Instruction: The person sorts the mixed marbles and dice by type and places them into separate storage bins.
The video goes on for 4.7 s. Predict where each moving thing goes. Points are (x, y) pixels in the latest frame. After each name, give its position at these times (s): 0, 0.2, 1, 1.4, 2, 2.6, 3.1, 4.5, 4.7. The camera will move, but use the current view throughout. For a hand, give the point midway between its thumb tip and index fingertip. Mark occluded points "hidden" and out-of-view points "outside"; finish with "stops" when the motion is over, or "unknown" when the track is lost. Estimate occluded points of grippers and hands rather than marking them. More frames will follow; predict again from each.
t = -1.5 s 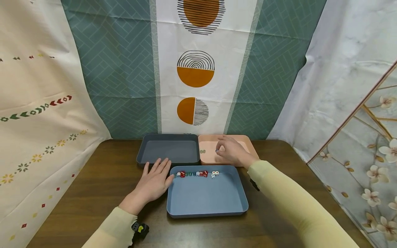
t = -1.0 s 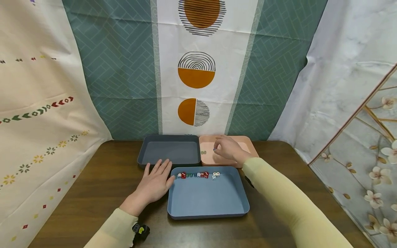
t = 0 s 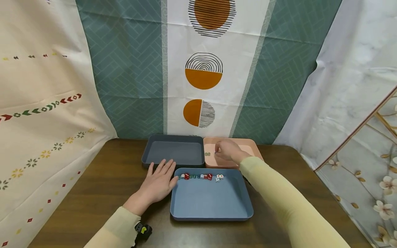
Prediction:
right hand: (215, 154) (215, 154) (212, 154) (212, 154) (212, 155) (211, 153) (214, 150) (201, 170) (200, 173)

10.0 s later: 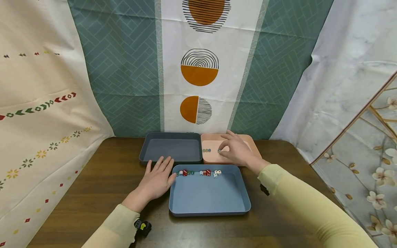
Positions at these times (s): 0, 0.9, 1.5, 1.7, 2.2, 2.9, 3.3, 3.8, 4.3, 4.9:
blue glass marble: (219, 152) (222, 148) (218, 150) (217, 150) (214, 150) (209, 150) stops
right hand: (218, 153) (222, 150) (218, 152) (215, 152) (213, 152) (212, 149) (212, 146) (205, 154) (196, 167) (191, 176)

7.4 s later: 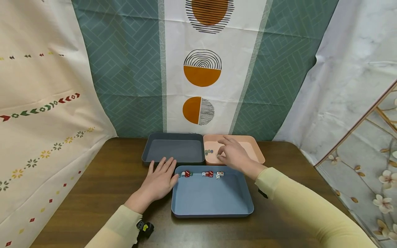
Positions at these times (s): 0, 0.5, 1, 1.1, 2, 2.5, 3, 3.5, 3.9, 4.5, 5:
green glass marble: (218, 156) (227, 152) (228, 151) (228, 151) (224, 149) (219, 156) (219, 156) hidden hidden hidden hidden
right hand: (217, 157) (226, 153) (227, 152) (227, 152) (224, 151) (223, 149) (222, 149) (216, 152) (209, 156) (195, 167) (191, 174)

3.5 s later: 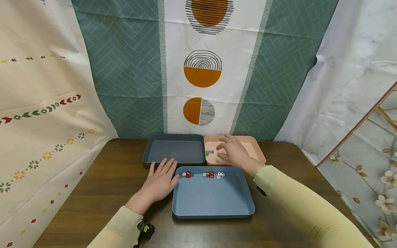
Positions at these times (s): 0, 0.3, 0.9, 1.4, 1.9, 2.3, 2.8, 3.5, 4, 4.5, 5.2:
green glass marble: (192, 175) (192, 175) (192, 175) (192, 175) (192, 175) (194, 175) (195, 175) (205, 166) (213, 157) (218, 153) (220, 151)
right hand: (216, 153) (210, 156) (196, 168) (192, 175) (190, 178) (193, 177) (193, 177) (204, 167) (211, 159) (217, 154) (219, 151)

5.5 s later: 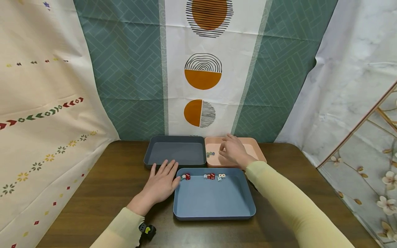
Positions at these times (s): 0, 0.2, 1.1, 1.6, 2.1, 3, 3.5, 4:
right hand: (219, 153) (219, 153) (219, 152) (211, 152) (199, 159) (185, 175) (183, 177) (181, 179)

